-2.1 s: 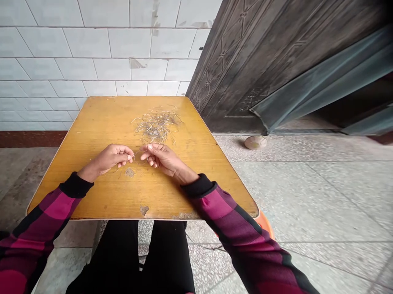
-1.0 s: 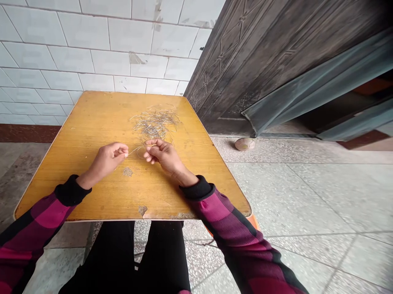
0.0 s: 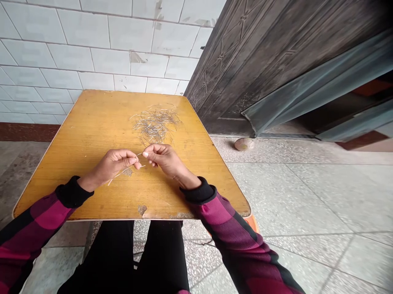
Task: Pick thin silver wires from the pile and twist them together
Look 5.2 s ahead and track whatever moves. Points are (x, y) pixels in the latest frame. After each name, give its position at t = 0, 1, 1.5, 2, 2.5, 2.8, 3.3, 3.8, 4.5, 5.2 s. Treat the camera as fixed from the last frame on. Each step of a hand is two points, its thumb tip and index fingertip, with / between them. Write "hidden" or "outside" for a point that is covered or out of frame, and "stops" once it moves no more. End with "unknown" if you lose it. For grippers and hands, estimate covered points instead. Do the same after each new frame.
thin silver wire: (129, 166) (130, 142) (125, 146) (127, 159) (128, 173) (129, 173) (129, 174) (127, 178) (133, 174) (131, 173)
thin silver wire: (139, 155) (136, 145) (132, 162) (126, 170) (127, 180) (127, 181) (126, 182) (126, 186) (134, 178) (134, 176)
left hand: (138, 159)/(139, 165) (122, 145)/(122, 143) (118, 144)/(117, 143) (122, 152)/(123, 153) (128, 160)/(129, 166) (127, 162)/(128, 168) (126, 164)/(126, 168) (128, 165)/(129, 170) (136, 170)/(130, 175) (133, 171)/(128, 176)
right hand: (142, 154)/(145, 157) (142, 156)/(135, 147) (134, 171)/(126, 157) (132, 181)/(127, 178) (133, 188)/(131, 190) (133, 189)/(131, 191) (132, 190)/(130, 192) (131, 192)/(129, 195) (135, 179)/(135, 183) (137, 177)/(135, 180)

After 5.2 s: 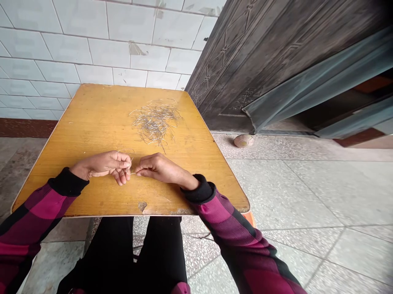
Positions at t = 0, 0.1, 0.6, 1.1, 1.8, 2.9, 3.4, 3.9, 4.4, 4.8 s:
thin silver wire: (131, 170) (131, 169) (130, 164) (127, 149) (122, 142) (127, 152) (130, 160) (120, 156) (115, 160) (112, 153)
thin silver wire: (134, 172) (135, 171) (135, 164) (137, 151) (132, 168) (134, 158) (134, 169) (137, 178) (141, 175) (141, 175)
left hand: (133, 167)/(127, 173) (131, 166)/(126, 171) (128, 159)/(124, 163) (127, 150)/(124, 154) (123, 146)/(119, 150) (127, 155)/(123, 160) (132, 156)/(128, 160) (122, 151)/(122, 156) (113, 154)/(112, 156) (107, 151)/(107, 156)
right hand: (137, 173)/(135, 176) (139, 171)/(138, 175) (138, 165)/(141, 167) (141, 151)/(148, 150) (136, 166)/(135, 164) (133, 167)/(140, 167) (133, 175)/(138, 177) (142, 187)/(142, 186) (151, 153)/(152, 158) (149, 154)/(148, 156)

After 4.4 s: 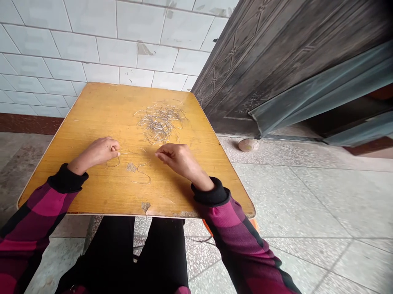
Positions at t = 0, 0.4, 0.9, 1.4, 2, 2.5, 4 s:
thin silver wire: (119, 159) (116, 151) (127, 145) (129, 155) (139, 155) (138, 171) (139, 159)
thin silver wire: (145, 175) (145, 175) (141, 167) (154, 146) (144, 151) (141, 171) (141, 159)
left hand: (117, 153)/(116, 155) (111, 150)/(111, 154) (126, 148)/(124, 151) (133, 157)/(131, 157) (140, 159)/(137, 157) (134, 161)/(135, 168) (140, 160)/(140, 165)
right hand: (156, 153)/(157, 159) (154, 154)/(152, 156) (149, 152)/(150, 156) (158, 142)/(155, 140) (146, 150)/(143, 157) (143, 173)/(140, 178) (143, 162)/(141, 160)

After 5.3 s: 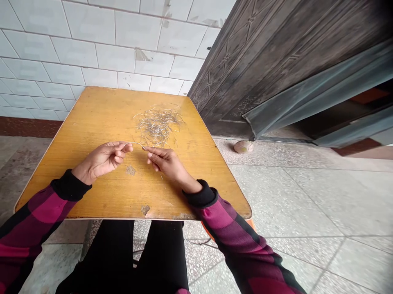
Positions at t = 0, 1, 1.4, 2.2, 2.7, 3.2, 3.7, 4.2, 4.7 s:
thin silver wire: (136, 144) (133, 155) (131, 167) (129, 175) (128, 182) (142, 149) (137, 162) (136, 149) (136, 150)
thin silver wire: (142, 146) (134, 163) (129, 172) (126, 181) (126, 187) (134, 165) (138, 167) (140, 164) (141, 162)
left hand: (123, 148)/(127, 145) (121, 149)/(127, 145) (127, 156)/(133, 154) (129, 163)/(134, 163) (130, 168)/(136, 169) (132, 155)/(130, 159) (137, 166)/(136, 163) (134, 162)/(132, 161) (136, 160)/(132, 159)
right hand: (146, 154)/(139, 148) (142, 172)/(132, 165) (141, 178)/(128, 173) (138, 184)/(126, 181) (137, 188)/(127, 186) (140, 171)/(132, 167) (138, 172)/(137, 173) (143, 163)/(143, 165) (146, 163)/(148, 169)

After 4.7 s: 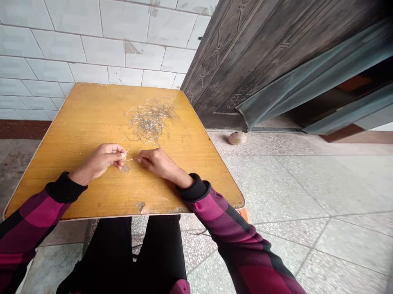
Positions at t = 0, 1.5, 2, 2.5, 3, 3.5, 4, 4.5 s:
thin silver wire: (129, 147) (124, 142) (130, 144) (139, 152) (136, 140) (135, 135) (135, 135) hidden
thin silver wire: (134, 159) (132, 154) (136, 163) (141, 172) (135, 170) (135, 170) (135, 170) (140, 166)
left hand: (129, 157)/(125, 156) (127, 149)/(124, 150) (128, 155)/(126, 156) (130, 161)/(132, 161) (116, 149)/(118, 149) (107, 141)/(109, 140) (109, 144)/(112, 141) (113, 146)/(115, 143)
right hand: (139, 160)/(142, 166) (135, 154)/(138, 155) (143, 144)/(143, 141) (140, 147)/(136, 148) (147, 145)/(145, 149) (155, 139)/(155, 144) (146, 148)/(147, 150) (141, 173)/(140, 176)

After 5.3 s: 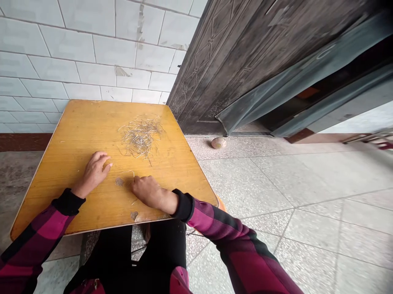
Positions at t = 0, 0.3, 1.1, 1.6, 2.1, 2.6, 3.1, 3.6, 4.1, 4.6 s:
pile of thin silver wires: (139, 136) (139, 136) (139, 136) (118, 148) (99, 145) stops
left hand: (110, 163)/(112, 160) (110, 163)/(112, 160) (124, 173)/(126, 155) (122, 171)/(124, 156) (106, 162)/(101, 148) (91, 161)/(96, 150) (101, 157)/(103, 159) (98, 161)/(104, 155) (96, 158)/(102, 155) (96, 157)/(100, 153)
right hand: (138, 186)/(137, 190) (138, 182)/(138, 186) (156, 118)/(158, 115) (117, 124)/(118, 126) unknown

